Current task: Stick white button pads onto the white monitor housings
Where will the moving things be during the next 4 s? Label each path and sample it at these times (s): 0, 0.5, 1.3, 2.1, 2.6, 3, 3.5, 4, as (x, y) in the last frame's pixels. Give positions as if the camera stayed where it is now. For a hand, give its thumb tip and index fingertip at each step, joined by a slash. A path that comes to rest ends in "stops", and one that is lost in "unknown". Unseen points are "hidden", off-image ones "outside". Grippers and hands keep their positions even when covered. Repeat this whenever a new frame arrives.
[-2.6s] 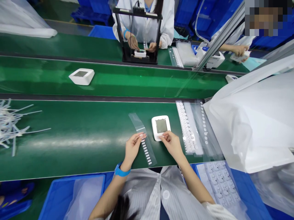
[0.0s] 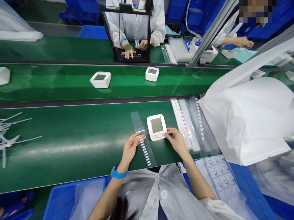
clear strip of white button pads: (142, 139) (142, 139) (132, 140) (116, 143) (122, 143) (137, 142) stops
white monitor housing: (157, 127) (157, 127) (139, 94) (122, 50) stops
white monitor housing: (101, 79) (101, 79) (101, 79) (117, 78) (144, 120) (147, 121) stops
left hand: (139, 137)/(141, 133) (139, 137)/(141, 133) (127, 136)/(130, 139) (110, 139)/(117, 139) (116, 138)/(121, 136) (135, 141)/(136, 134) (137, 143)/(137, 136) (137, 142)/(137, 135)
right hand: (165, 133)/(165, 135) (164, 133)/(166, 134) (154, 99)/(154, 96) (109, 78)/(121, 79) (144, 116)/(135, 119) (148, 131)/(141, 130) (140, 140)/(138, 142) (150, 131)/(151, 134)

